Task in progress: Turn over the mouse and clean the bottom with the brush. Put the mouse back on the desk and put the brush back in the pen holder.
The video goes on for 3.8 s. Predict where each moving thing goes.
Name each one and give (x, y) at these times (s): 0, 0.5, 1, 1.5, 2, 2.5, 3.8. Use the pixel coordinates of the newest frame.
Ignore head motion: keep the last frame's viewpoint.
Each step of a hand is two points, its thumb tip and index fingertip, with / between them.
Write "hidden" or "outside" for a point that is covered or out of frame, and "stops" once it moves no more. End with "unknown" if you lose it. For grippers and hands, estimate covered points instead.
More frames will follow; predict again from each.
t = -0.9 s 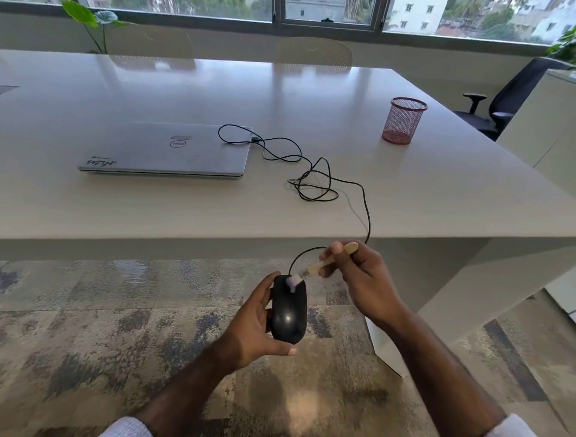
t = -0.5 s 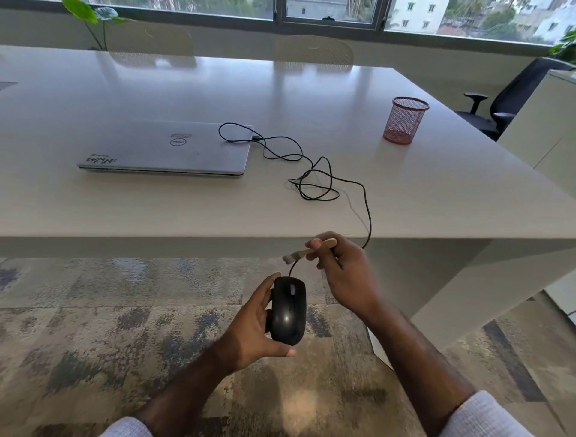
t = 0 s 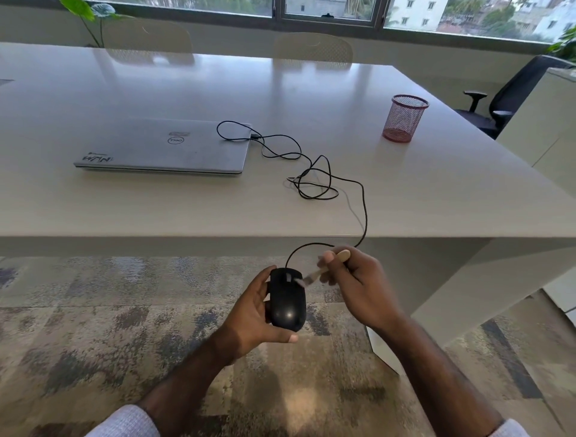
black wired computer mouse: (287, 300) (294, 289) (310, 251) (328, 201) (326, 199) (326, 192) (329, 188)
small wooden-handled brush: (323, 269) (356, 258) (356, 229) (373, 182) (362, 173) (356, 168) (429, 90)
left hand: (299, 347)/(282, 271) (306, 340)/(289, 262) (327, 304)/(304, 225) (352, 239)/(331, 166) (348, 218)/(311, 173) (347, 209)/(315, 172) (306, 177)/(290, 154)
right hand: (326, 251)/(318, 265) (375, 249)/(355, 251) (367, 230)/(351, 224) (382, 186)/(367, 183) (363, 174)/(354, 173) (354, 171)/(348, 168) (431, 77)/(435, 84)

